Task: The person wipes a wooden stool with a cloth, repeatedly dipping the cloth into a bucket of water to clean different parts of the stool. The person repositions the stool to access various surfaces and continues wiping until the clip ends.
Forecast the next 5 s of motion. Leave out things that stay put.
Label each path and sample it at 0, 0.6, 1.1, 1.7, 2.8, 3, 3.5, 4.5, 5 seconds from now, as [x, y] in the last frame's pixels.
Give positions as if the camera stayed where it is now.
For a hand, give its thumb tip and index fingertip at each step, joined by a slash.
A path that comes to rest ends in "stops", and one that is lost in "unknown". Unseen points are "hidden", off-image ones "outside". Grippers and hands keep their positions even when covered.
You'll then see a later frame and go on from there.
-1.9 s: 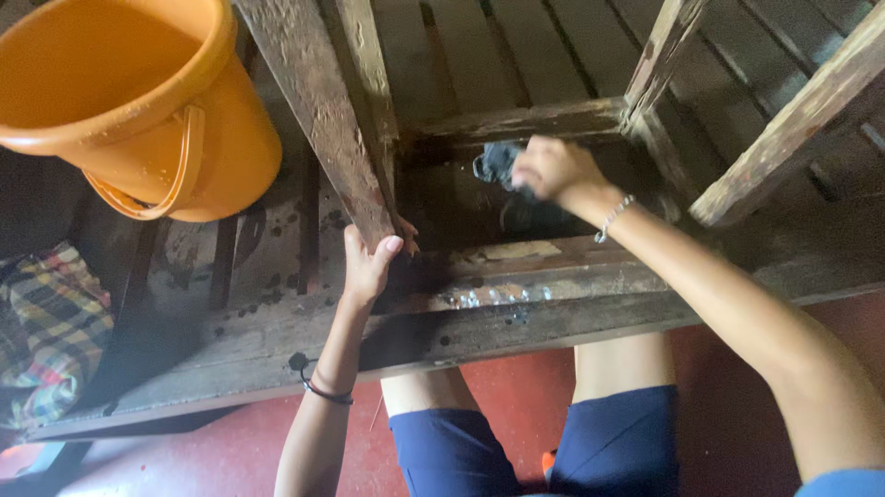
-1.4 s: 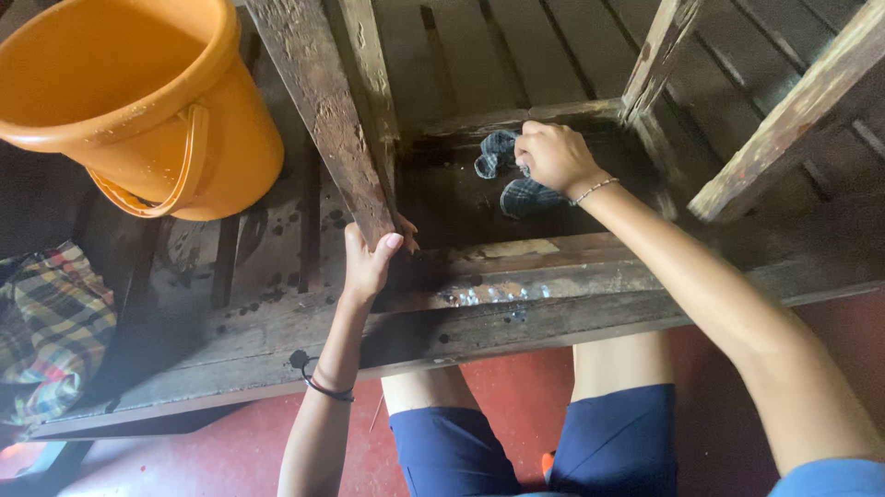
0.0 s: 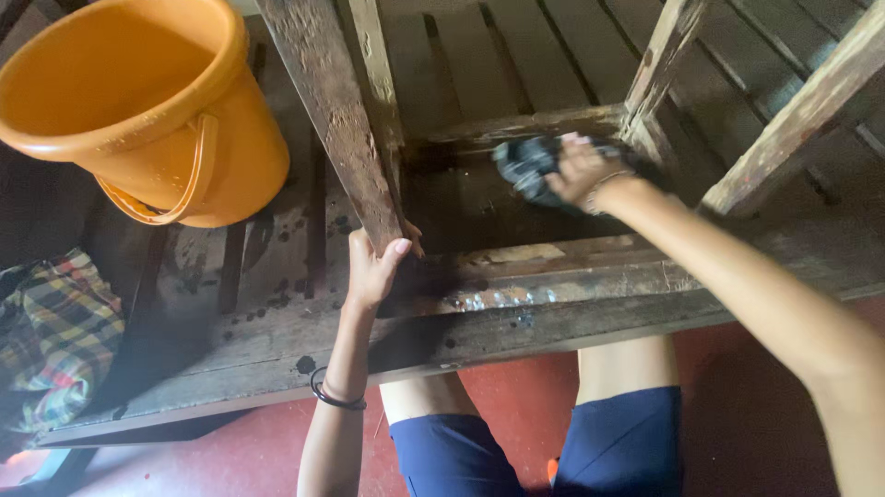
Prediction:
dark blue-grey wiping cloth: [542, 168] [465, 176] [450, 190] [453, 187] [465, 190] [452, 185] [447, 190] [455, 182] [611, 218]
right hand: [547, 173]/[566, 148] [438, 210]/[461, 183] [442, 231]/[426, 196] [434, 213]/[446, 179] [457, 224]/[446, 211] [450, 228]/[422, 202] [437, 229]/[427, 191] [439, 217]/[458, 208] [626, 201]/[608, 206]

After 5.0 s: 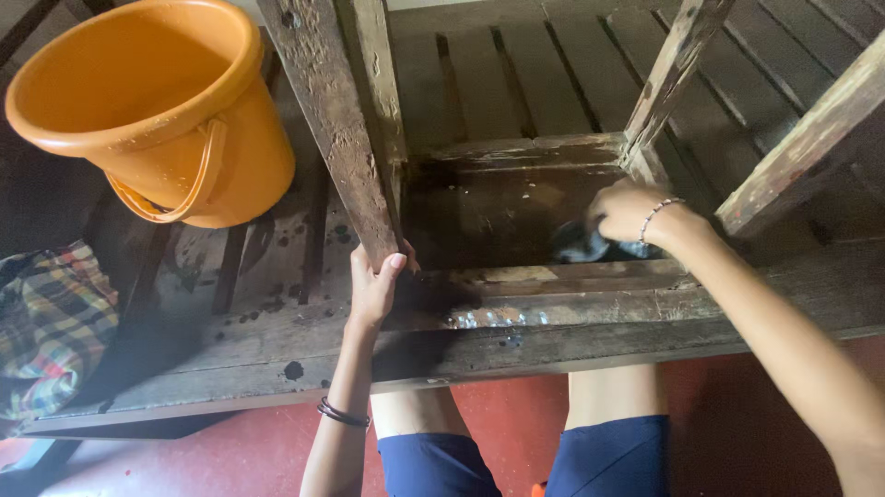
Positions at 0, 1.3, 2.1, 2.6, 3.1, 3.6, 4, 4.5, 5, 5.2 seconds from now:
dark blue-grey wiping cloth: [597, 240] [553, 185] [538, 185] [537, 189] [556, 197] [567, 186] [555, 186] [543, 193] [542, 190] [542, 198]
right hand: [612, 225]/[595, 228] [545, 176]/[543, 179] [530, 180]/[528, 184] [524, 185]/[522, 189] [552, 196]/[541, 197] [547, 174]/[551, 181] [540, 170]/[539, 173] [535, 179]/[534, 187] stops

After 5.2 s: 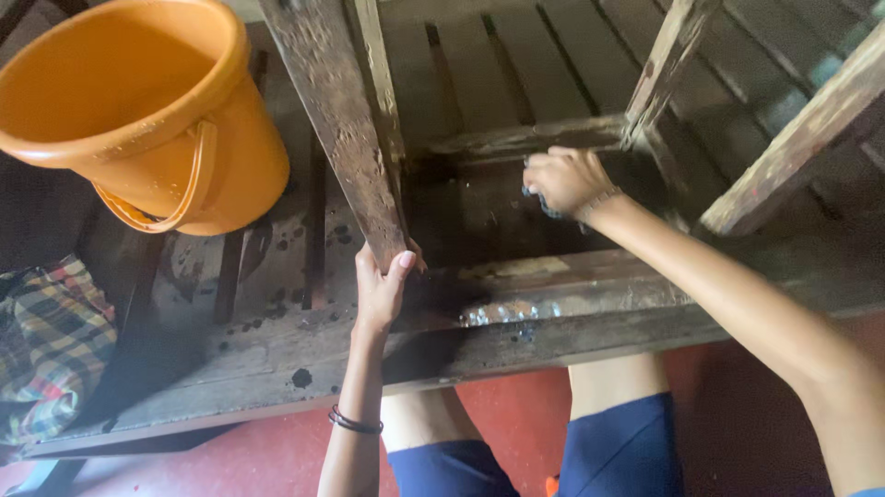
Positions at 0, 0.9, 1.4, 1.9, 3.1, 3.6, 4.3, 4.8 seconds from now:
dark blue-grey wiping cloth: [545, 193] [518, 191] [492, 187] [487, 198] [518, 168] [570, 157] [455, 194] [570, 163]
left hand: [412, 249]/[409, 247] [412, 244]/[406, 235] [421, 252]/[412, 244] [422, 253]/[413, 237] [422, 253]/[411, 229] [426, 252]/[419, 246] [434, 256]/[427, 249] [428, 253]/[419, 239]
right hand: [533, 175]/[533, 183] [487, 178]/[489, 178] [474, 169]/[475, 174] [464, 173]/[463, 179] [536, 189]/[525, 157] [570, 184]/[581, 185] [461, 203]/[445, 182] [583, 168]/[590, 163]

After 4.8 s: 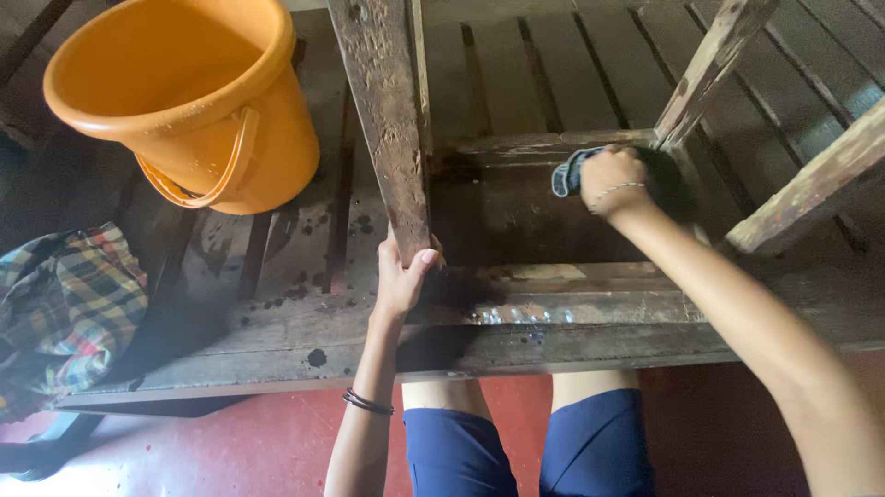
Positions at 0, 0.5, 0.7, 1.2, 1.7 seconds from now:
dark blue-grey wiping cloth: [581, 171] [480, 178] [485, 177] [570, 170] [482, 169]
right hand: [593, 177]/[601, 173] [503, 183]/[498, 173] [513, 183]/[512, 179] [579, 190]/[591, 177] [504, 181]/[499, 171]

